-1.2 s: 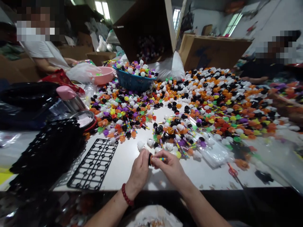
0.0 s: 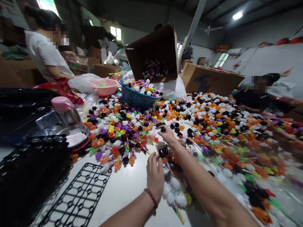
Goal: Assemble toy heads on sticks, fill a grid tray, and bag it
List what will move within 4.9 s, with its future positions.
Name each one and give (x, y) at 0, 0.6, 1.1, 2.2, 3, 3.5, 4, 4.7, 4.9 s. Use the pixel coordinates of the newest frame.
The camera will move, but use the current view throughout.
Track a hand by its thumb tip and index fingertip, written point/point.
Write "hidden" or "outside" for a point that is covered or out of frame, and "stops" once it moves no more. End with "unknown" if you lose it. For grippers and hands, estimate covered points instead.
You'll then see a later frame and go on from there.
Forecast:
black toy head: (162, 130) (150, 153) (156, 155) hidden hidden hidden hidden hidden hidden
left hand: (159, 160)/(159, 157) (143, 145)/(149, 142) unknown
right hand: (158, 133)/(158, 128) (147, 156)/(145, 146) (158, 158)/(153, 150) (165, 142)/(165, 141) (140, 122)/(141, 123) (139, 134)/(137, 128) (145, 133)/(148, 136) (167, 147)/(168, 151) (165, 156)/(168, 158)

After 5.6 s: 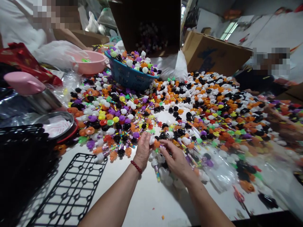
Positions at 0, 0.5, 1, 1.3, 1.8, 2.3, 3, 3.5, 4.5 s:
right hand: (161, 148)/(158, 143) (161, 146)/(159, 152) (161, 145)/(161, 152) (156, 145)/(157, 152) (155, 143)/(155, 144) (169, 139)/(166, 138) (172, 139)/(175, 139) (156, 128)/(160, 126) (160, 112)/(164, 115)

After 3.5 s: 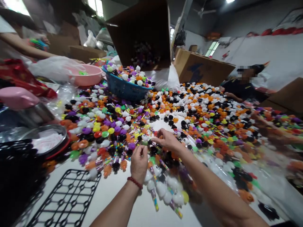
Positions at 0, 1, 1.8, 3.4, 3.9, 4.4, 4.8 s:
black toy head: hidden hidden (170, 116) (130, 201) (138, 177) (133, 176) (130, 175)
left hand: (146, 147)/(147, 150) (145, 147)/(146, 151) (149, 149)/(150, 153) (115, 138)/(120, 140) (129, 180)/(128, 175) (128, 187)/(128, 177) (126, 191)/(127, 179)
right hand: (151, 138)/(156, 136) (155, 122)/(159, 125) (164, 118)/(173, 112) (126, 220)/(123, 194) (133, 193)/(140, 161) (134, 186)/(134, 164) (137, 176)/(129, 160)

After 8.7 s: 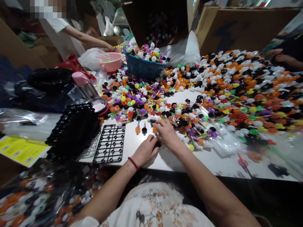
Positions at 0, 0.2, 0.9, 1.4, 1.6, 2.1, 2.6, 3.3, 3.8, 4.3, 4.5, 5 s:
black toy head: (158, 144) (138, 143) (147, 149) (150, 154) (161, 130) hidden hidden hidden hidden hidden hidden hidden
black-topped toy stick: (144, 130) (141, 129) (152, 147) (154, 154) (165, 130) hidden hidden hidden hidden hidden hidden hidden
orange-topped purple toy stick: (138, 129) (138, 129) (138, 129) (138, 129) (137, 130) (145, 136) (153, 136) (168, 142) (175, 141) (173, 142) (177, 141) (170, 145)
orange pumpkin toy head: hidden hidden hidden hidden hidden hidden (142, 139) (155, 135) (161, 136) stops
red-topped toy stick: hidden hidden hidden hidden hidden hidden (130, 121) (163, 134) (166, 135) (165, 138) (167, 137) (161, 140)
white ghost toy head: hidden hidden hidden hidden hidden hidden hidden hidden hidden (147, 116) (146, 122) (155, 135)
left hand: (158, 148)/(161, 142) (143, 144)/(142, 142) (147, 143)/(148, 148) (146, 143)/(151, 151) (144, 135)/(142, 136) (136, 125)/(137, 125) (138, 119)/(134, 122) (152, 133)/(156, 128) (149, 116)/(149, 116) (150, 116)/(149, 115) (144, 119)/(147, 119) (153, 132)/(153, 133)
right hand: (157, 130)/(152, 125) (144, 130)/(140, 128) (158, 147)/(153, 146) (153, 153)/(150, 154) (170, 132)/(166, 128) (149, 135)/(142, 131) (156, 138)/(149, 128) (168, 143)/(163, 137) (172, 143)/(167, 135) (171, 145)/(167, 136) (172, 144)/(168, 140) (167, 146)/(162, 141)

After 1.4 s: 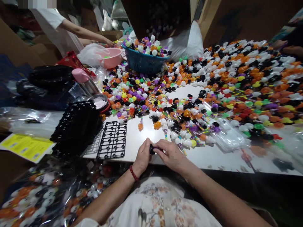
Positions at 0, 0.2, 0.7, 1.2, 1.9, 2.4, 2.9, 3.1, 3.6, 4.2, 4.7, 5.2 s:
black toy head: (151, 149) (161, 125) hidden hidden hidden hidden hidden hidden hidden hidden hidden hidden
black-topped toy stick: (155, 149) (167, 125) hidden hidden hidden hidden hidden hidden hidden hidden hidden hidden
orange-topped purple toy stick: (141, 126) (139, 126) (146, 132) (154, 132) (170, 137) (176, 136) (175, 137) (178, 136) (172, 140) (173, 143) (189, 126) (173, 127)
orange pumpkin toy head: hidden hidden hidden (143, 135) (157, 131) (163, 131) stops
red-topped toy stick: hidden hidden hidden (131, 117) (165, 130) (168, 131) (167, 133) (168, 133) (163, 135) (165, 138) (181, 122) hidden
white ghost toy head: hidden hidden hidden hidden hidden hidden (147, 112) (147, 118) (156, 131) (159, 136) (174, 120) hidden
left hand: (147, 139)/(153, 147) (145, 131)/(143, 132) (137, 121)/(138, 121) (139, 115)/(135, 119) (153, 129)/(157, 124) (150, 112)/(150, 113) (151, 112)/(150, 111) (145, 115)/(148, 115) (154, 127)/(154, 128) (157, 132)/(158, 136) (157, 124)/(158, 124) (155, 118)/(157, 119)
right hand: (154, 148)/(152, 150) (171, 128)/(168, 124) (150, 131)/(144, 128) (158, 134)/(151, 124) (169, 138)/(164, 133) (173, 138)/(168, 130) (173, 140)/(169, 132) (174, 140)/(169, 135) (168, 142)/(164, 136) (172, 143)/(166, 138) (184, 129)/(180, 121) (175, 131)/(172, 125)

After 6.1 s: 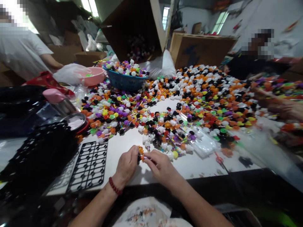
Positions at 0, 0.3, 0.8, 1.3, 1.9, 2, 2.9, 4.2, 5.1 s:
black plastic grid tray: (89, 166) (89, 166) (89, 166) (86, 161) (116, 164) (124, 163) (133, 167) (138, 160) (138, 157)
orange-topped purple toy stick: (143, 158) (142, 169) (143, 169) (144, 169) (143, 137) (144, 133) (130, 150) (121, 164) (117, 169)
orange pumpkin toy head: (141, 151) (141, 151) (141, 151) (141, 151) (139, 134) (139, 129) hidden hidden hidden
glossy black toy head: (139, 158) (138, 160) (138, 163) (137, 165) (137, 136) (139, 132) (129, 140) (122, 157) (117, 161)
left hand: (137, 147)/(139, 157) (142, 156)/(140, 167) (141, 153)/(140, 164) (109, 161)/(106, 154) (132, 171)/(123, 160) (136, 172)/(128, 160) (123, 178)/(122, 168) (114, 174)/(116, 171) (114, 174)/(115, 171)
right hand: (146, 159)/(142, 161) (144, 169)/(143, 175) (144, 171)/(143, 173) (151, 169)/(146, 165) (145, 139)/(142, 133) (145, 134)/(144, 128) (127, 157)/(129, 152) (113, 171)/(115, 169) (114, 171)/(116, 171)

